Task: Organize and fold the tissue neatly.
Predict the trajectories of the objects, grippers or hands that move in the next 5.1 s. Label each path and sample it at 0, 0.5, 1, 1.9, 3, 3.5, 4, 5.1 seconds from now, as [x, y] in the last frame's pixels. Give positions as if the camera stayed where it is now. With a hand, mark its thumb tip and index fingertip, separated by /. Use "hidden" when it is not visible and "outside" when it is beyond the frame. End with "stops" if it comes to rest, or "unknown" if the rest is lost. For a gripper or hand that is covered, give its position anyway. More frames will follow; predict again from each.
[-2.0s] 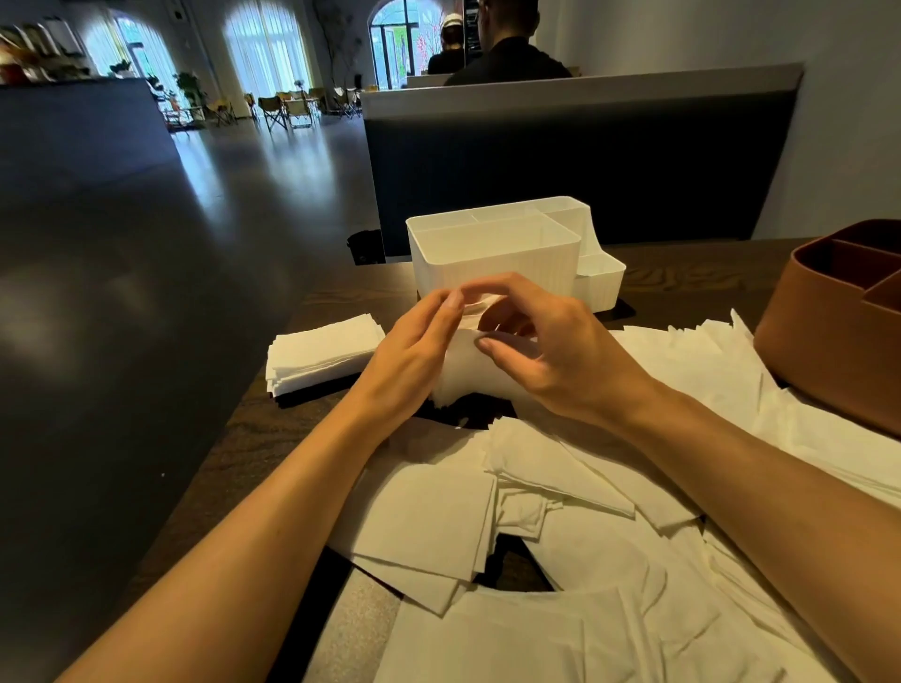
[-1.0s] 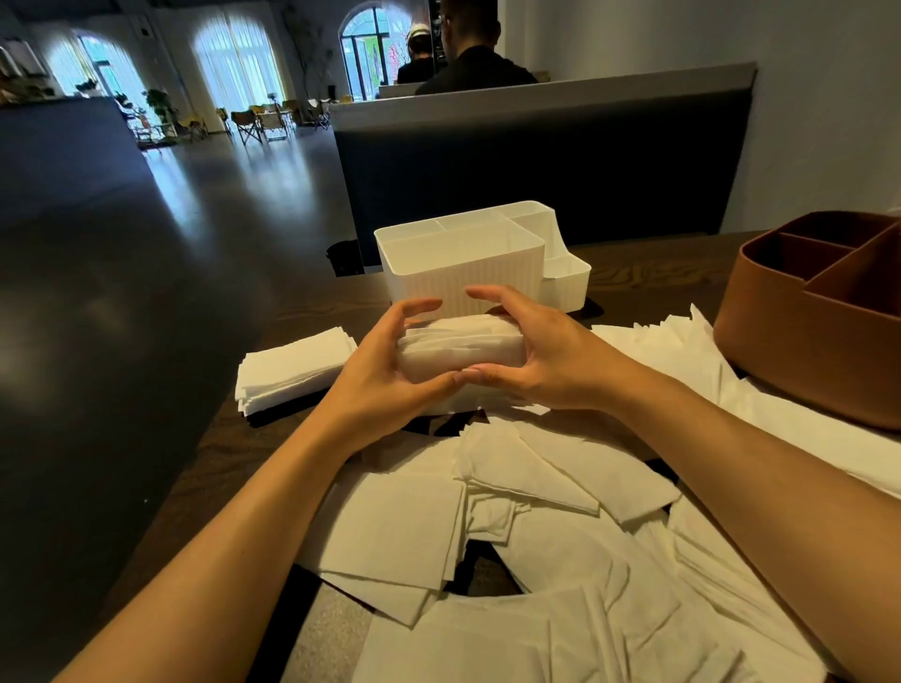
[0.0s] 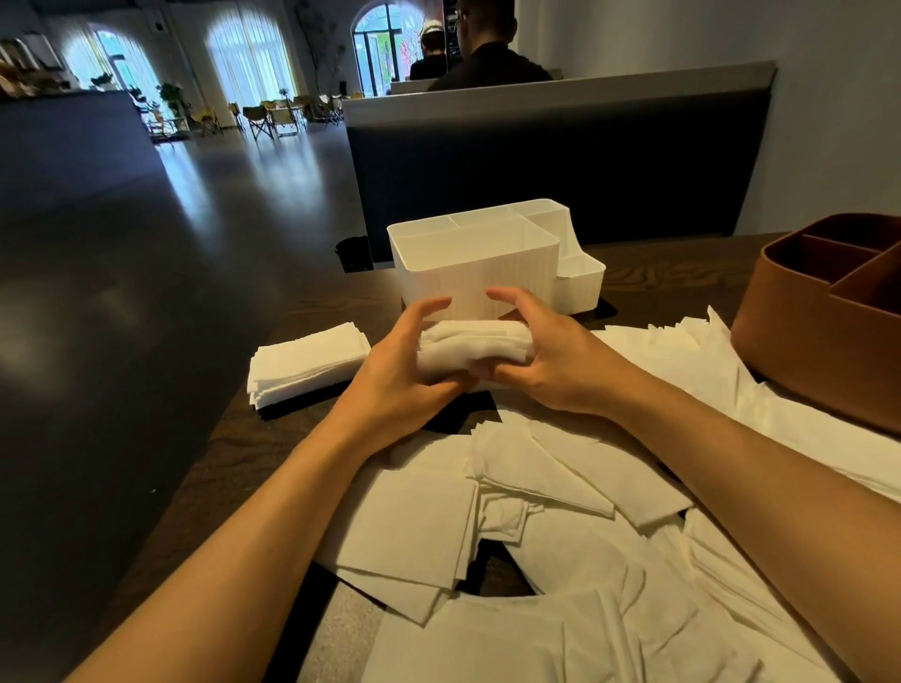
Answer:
stack of folded white tissues: [473, 349] [474, 347] [476, 355] [480, 360] [470, 359] [479, 367] [467, 337] [446, 351]
left hand: [476, 376]/[451, 297] [476, 368]/[460, 299] [467, 320]/[457, 292] [452, 316]/[463, 305] [432, 303]/[455, 300] [444, 308]/[457, 333] [456, 319]/[426, 302] [456, 485]/[473, 424]
right hand: [476, 367]/[486, 286] [483, 359]/[485, 298] [515, 285]/[490, 307] [493, 325]/[492, 316] [502, 295]/[492, 304] [486, 309]/[478, 305] [490, 310]/[510, 280] [471, 392]/[497, 401]

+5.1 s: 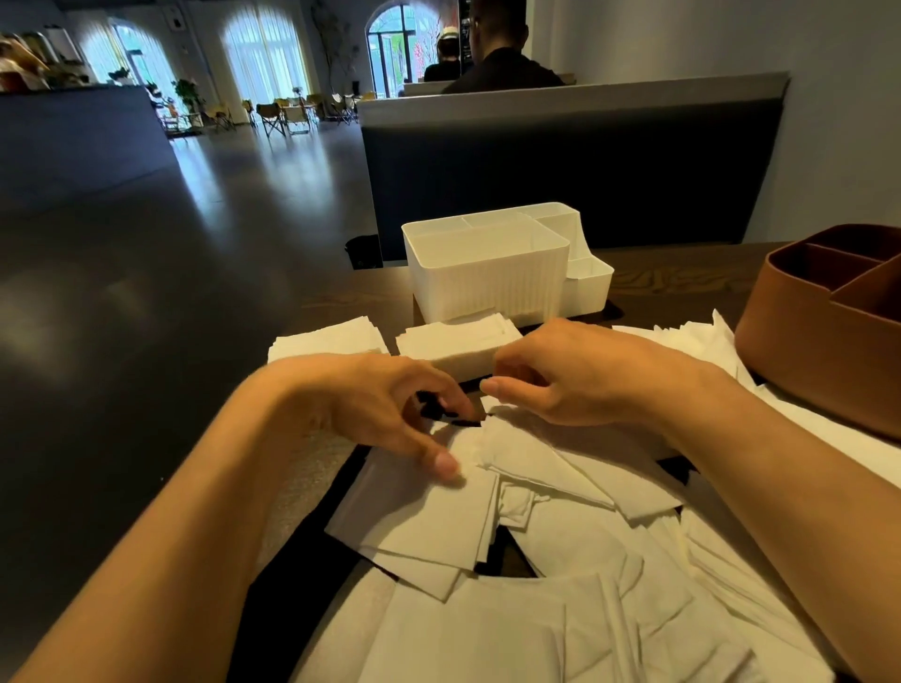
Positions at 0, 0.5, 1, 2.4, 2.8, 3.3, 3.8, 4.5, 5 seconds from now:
bunch of loose white tissues: [422, 504] [436, 480] [457, 387] [493, 360] [490, 370] [485, 372] [496, 361] [486, 353] [475, 332]
left hand: [465, 472]/[482, 417] [463, 498]/[461, 430] [470, 371]/[473, 361] [497, 339]/[491, 318] [491, 339]/[486, 318] [488, 337]/[478, 313] [480, 318]/[484, 310] [480, 336]/[467, 303] [482, 333]/[463, 294]
right hand: [480, 386]/[504, 395] [487, 387]/[517, 399] [509, 367]/[494, 332] [565, 251]/[578, 231] [520, 271]/[494, 287] [526, 282]/[514, 274] [536, 285]/[541, 268] [511, 368]/[518, 337] [625, 355]/[564, 356]

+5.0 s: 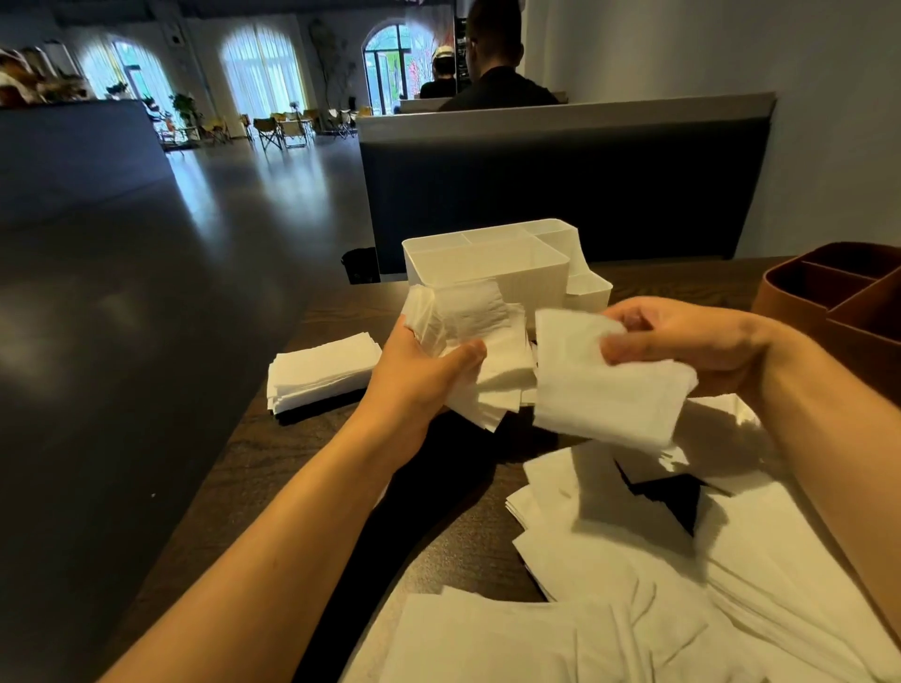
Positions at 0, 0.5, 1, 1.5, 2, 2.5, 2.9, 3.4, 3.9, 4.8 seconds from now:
bunch of loose white tissues: [479, 349] [508, 371] [507, 376] [498, 344] [509, 324] [530, 383] [530, 375] [533, 380] stops
left hand: [486, 350]/[466, 310] [495, 344]/[498, 328] [507, 346]/[509, 326] [496, 322]/[477, 291] [523, 378]/[491, 280] [505, 407]/[516, 342] [510, 401]/[510, 333] [513, 408]/[495, 307] [516, 401]/[530, 353] [513, 391]/[530, 356]
right hand: [632, 376]/[569, 374] [546, 339]/[532, 288] [528, 317]/[524, 291] [523, 358]/[513, 306] [540, 334]/[524, 303] [560, 317]/[526, 293] [576, 280]/[529, 293] [562, 308]/[531, 305] [547, 337]/[526, 292] [588, 254]/[587, 255]

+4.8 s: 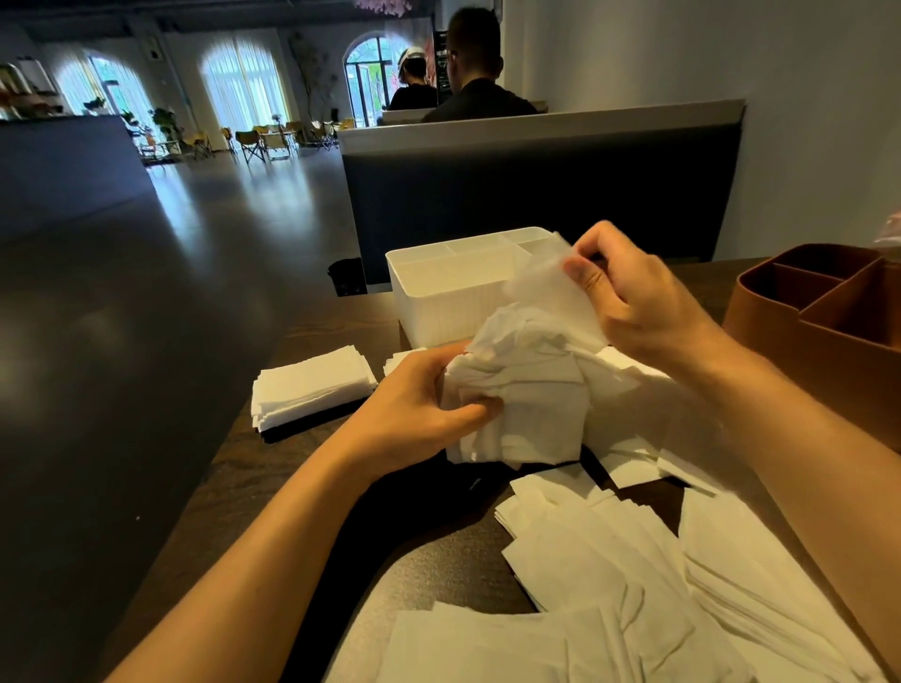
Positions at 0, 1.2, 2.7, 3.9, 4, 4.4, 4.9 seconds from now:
bunch of loose white tissues: [524, 387] [543, 406] [507, 395] [513, 406] [512, 407] [514, 406] [493, 378]
left hand: [498, 400]/[513, 365] [523, 407]/[529, 375] [487, 384]/[492, 348] [509, 402]/[492, 317] [505, 396]/[490, 314] [514, 414]/[504, 347] [487, 387]/[477, 317]
right hand: [567, 263]/[566, 263] [538, 291]/[528, 288] [488, 368]/[512, 366] [505, 346]/[513, 341] [503, 347]/[513, 337] [522, 352]/[539, 361] [501, 385]/[486, 337]

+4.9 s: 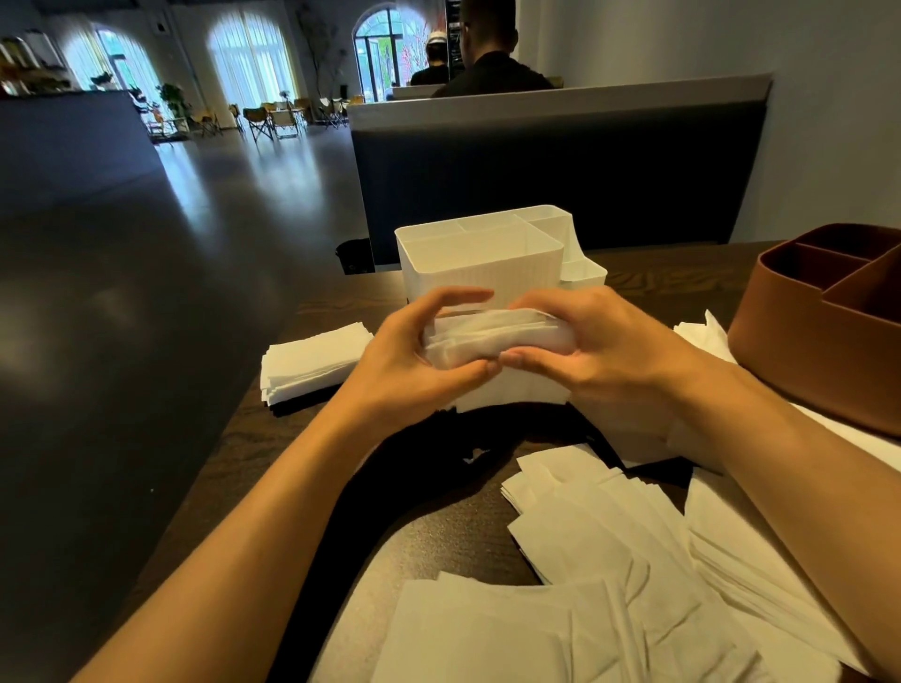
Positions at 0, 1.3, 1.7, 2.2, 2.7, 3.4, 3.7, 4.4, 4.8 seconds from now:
bunch of loose white tissues: [503, 355] [513, 381] [512, 385] [512, 386] [503, 344] [510, 381] [502, 352] [511, 368] [500, 319]
left hand: [497, 364]/[488, 293] [509, 373]/[502, 310] [491, 342]/[490, 336] [510, 374]/[492, 325] [498, 355]/[478, 298] [522, 373]/[505, 328] [507, 346]/[482, 298] [521, 367]/[496, 316] [502, 329]/[468, 285]
right hand: [511, 362]/[497, 314] [512, 339]/[513, 350] [526, 331]/[523, 344] [520, 347]/[509, 344] [525, 318]/[522, 289] [512, 300]/[496, 328] [509, 331]/[507, 310] [512, 298]/[507, 304] [520, 304]/[523, 259]

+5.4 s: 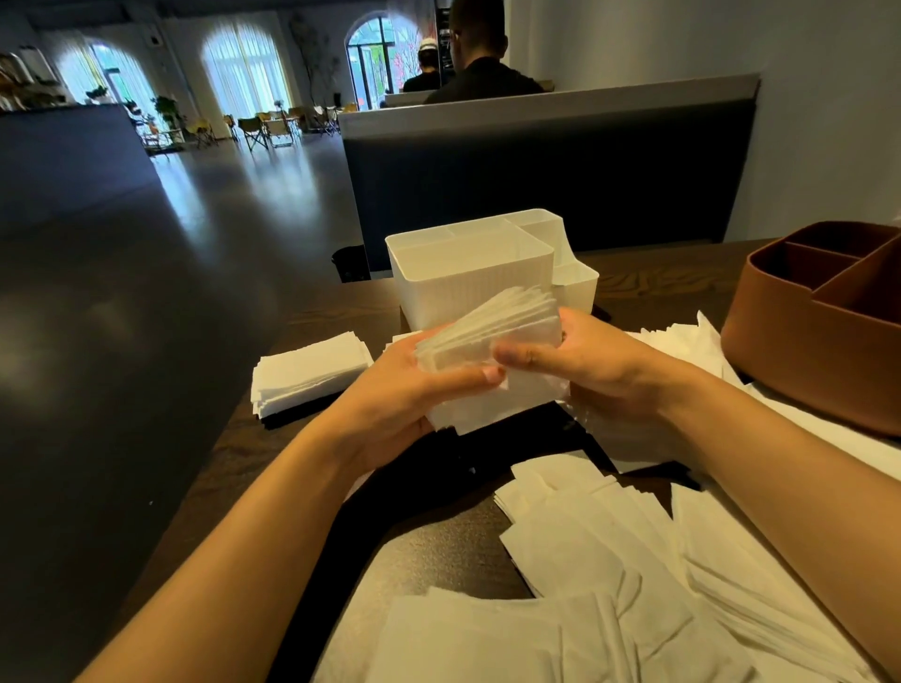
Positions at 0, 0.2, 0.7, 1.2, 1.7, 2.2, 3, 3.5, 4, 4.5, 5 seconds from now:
bunch of loose white tissues: [493, 358] [493, 370] [494, 395] [501, 398] [483, 372] [479, 398] [489, 362] [498, 398] [493, 403] [491, 407] [496, 397]
left hand: [492, 380]/[502, 335] [491, 392]/[496, 339] [499, 408]/[497, 355] [516, 402]/[499, 341] [501, 383]/[483, 319] [475, 409]/[473, 352] [448, 360]/[453, 372] [451, 386]/[449, 408] [438, 337]/[453, 354] [397, 280]/[428, 272] [458, 367]/[455, 390]
right hand: [503, 357]/[482, 325] [504, 370]/[481, 335] [502, 396]/[490, 345] [536, 287]/[505, 317] [486, 383]/[478, 338] [490, 410]/[477, 367] [515, 332]/[514, 335] [502, 363]/[495, 354] [495, 372]/[486, 362] [488, 403]/[483, 379] [525, 298]/[498, 357]

